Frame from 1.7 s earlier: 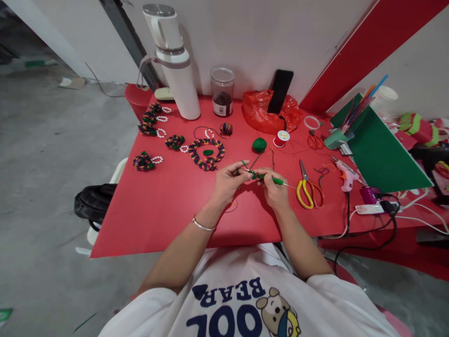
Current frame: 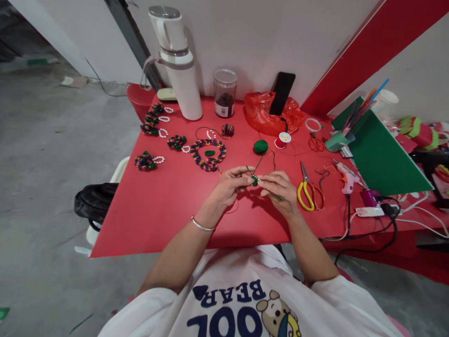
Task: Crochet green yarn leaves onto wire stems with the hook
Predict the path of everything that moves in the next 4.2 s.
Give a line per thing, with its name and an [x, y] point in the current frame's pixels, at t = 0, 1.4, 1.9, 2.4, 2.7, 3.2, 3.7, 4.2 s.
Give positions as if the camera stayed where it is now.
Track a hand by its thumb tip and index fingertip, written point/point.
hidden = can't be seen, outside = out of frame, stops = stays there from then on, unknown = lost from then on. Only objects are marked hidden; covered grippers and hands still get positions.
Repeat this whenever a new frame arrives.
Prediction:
green-handled crochet hook: [276, 196] [286, 200] [291, 195] [285, 186] [277, 188] [276, 182] [269, 194] [269, 192]
small green crocheted leaf on wire: [255, 181] [252, 184] [249, 188] [250, 186] [254, 184] [255, 179] [254, 174] [252, 175]
left hand: [255, 180]/[254, 169] [253, 184]/[253, 176] [249, 191]/[256, 181] [252, 188]/[255, 178] [257, 185]/[256, 174] [257, 176]/[255, 169] [255, 174]/[250, 165] [256, 176]/[252, 164]
right hand: [259, 194]/[256, 184] [266, 200]/[262, 192] [272, 202]/[263, 195] [273, 188]/[266, 186] [267, 186]/[259, 182] [267, 178]/[261, 176] [256, 184]/[253, 177] [257, 184]/[252, 179]

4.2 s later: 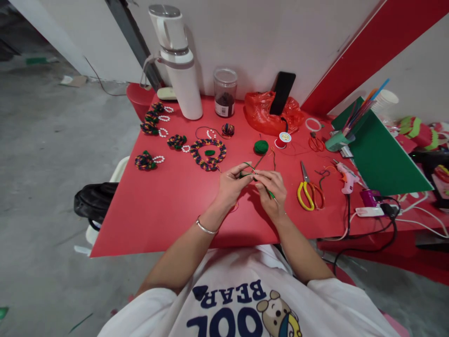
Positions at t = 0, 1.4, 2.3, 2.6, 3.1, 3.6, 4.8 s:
green-handled crochet hook: [269, 192] [281, 183] [282, 184] [282, 184] [283, 184] [283, 184] [279, 189]
right hand: [257, 183]/[252, 178] [274, 177]/[265, 179] [275, 177]/[266, 179] [276, 178]/[267, 179] [277, 178]/[268, 179] [276, 179]/[268, 180] [268, 183]/[261, 181]

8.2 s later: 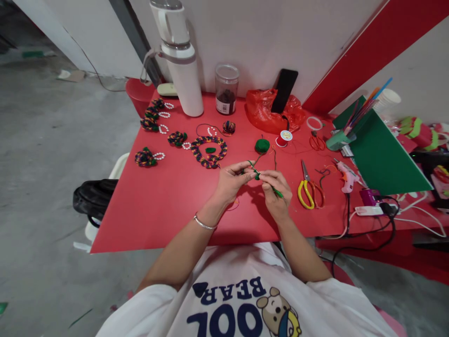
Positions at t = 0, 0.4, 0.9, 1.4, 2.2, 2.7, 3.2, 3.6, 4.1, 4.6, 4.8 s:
green-handled crochet hook: [276, 191] [278, 186] [279, 185] [279, 186] [278, 186] [274, 198] [286, 192] [292, 194] [290, 195] [280, 195] [280, 194]
small green crocheted leaf on wire: [257, 175] [258, 176] [259, 177] [258, 177] [259, 176] [257, 177] [256, 183] [254, 187] [254, 187] [256, 182] [256, 181]
left hand: [259, 174]/[253, 164] [258, 174]/[254, 162] [260, 175]/[255, 163] [260, 176]/[255, 164] [260, 175]/[254, 163] [256, 178]/[256, 167] [256, 183]/[258, 172] [254, 188]/[259, 179] [254, 188]/[259, 177] [256, 183]/[259, 168] [255, 183]/[258, 168]
right hand: [264, 184]/[257, 177] [267, 181]/[259, 177] [269, 180]/[261, 177] [269, 181]/[261, 177] [268, 181]/[260, 176] [256, 192]/[255, 182] [270, 195]/[261, 186] [274, 199]/[265, 191] [273, 199]/[265, 191] [266, 193]/[259, 186] [265, 193]/[258, 184]

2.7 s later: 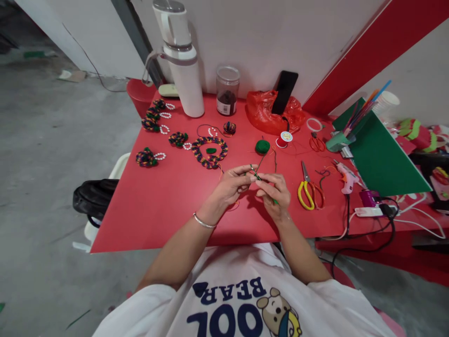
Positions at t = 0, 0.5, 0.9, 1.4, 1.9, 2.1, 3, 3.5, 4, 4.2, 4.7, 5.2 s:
green-handled crochet hook: [274, 198] [286, 193] [292, 195] [290, 195] [280, 195] [280, 195] [294, 186] [279, 191] [288, 183] stops
small green crocheted leaf on wire: [257, 177] [256, 183] [254, 188] [254, 187] [256, 183] [256, 182] [254, 194] [257, 178] stops
left hand: [257, 178]/[257, 168] [256, 183]/[258, 173] [254, 189]/[259, 179] [254, 188]/[259, 177] [256, 183]/[259, 169] [255, 183]/[258, 169] [255, 193]/[260, 183] [259, 178]/[257, 165] stops
right hand: [256, 193]/[255, 182] [270, 195]/[261, 186] [274, 200]/[265, 192] [273, 199]/[265, 191] [266, 194]/[259, 186] [265, 193]/[258, 185] [280, 190]/[271, 190] [267, 187]/[259, 180] [278, 180]/[269, 179] stops

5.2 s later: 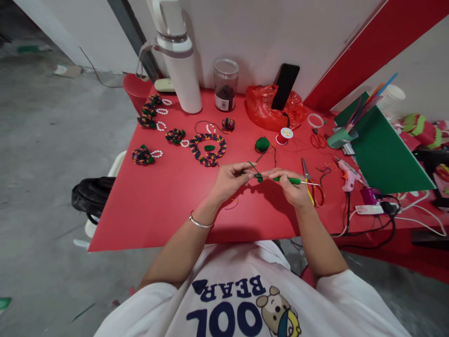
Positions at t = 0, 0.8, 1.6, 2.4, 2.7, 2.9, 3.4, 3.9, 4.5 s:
green-handled crochet hook: [289, 180] [288, 183] [281, 173] [279, 174] [280, 174] [281, 173] [280, 174] [278, 175] [276, 178]
small green crocheted leaf on wire: [259, 178] [258, 178] [254, 171] [255, 170] [254, 169] [254, 169] [251, 171] stops
left hand: [257, 177]/[257, 165] [257, 176]/[257, 166] [251, 169]/[251, 162] [256, 170]/[250, 156] [255, 168]/[249, 156] [254, 169]/[248, 157] [250, 171]/[247, 158] [250, 170]/[245, 159] [251, 167]/[244, 159]
right hand: [279, 176]/[269, 178] [275, 181]/[267, 182] [274, 172]/[264, 174] [270, 174]/[260, 172] [271, 172]/[261, 171] [274, 171]/[262, 172] [269, 171]/[261, 173] [266, 174]/[258, 175] [264, 175]/[256, 174]

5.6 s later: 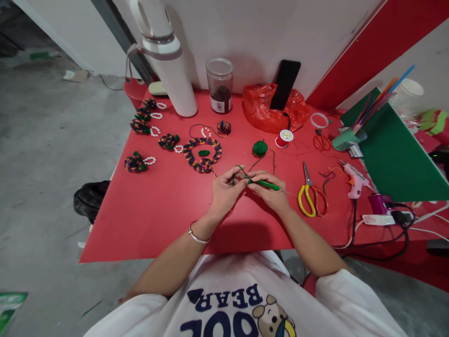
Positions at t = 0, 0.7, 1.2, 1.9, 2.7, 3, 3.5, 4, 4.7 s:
left hand: [250, 180]/[244, 168] [249, 179]/[244, 170] [249, 178]/[243, 169] [243, 179]/[242, 167] [241, 176]/[238, 163] [243, 176]/[238, 161] [244, 175]/[237, 160] [243, 175]/[237, 160] [246, 178]/[241, 160]

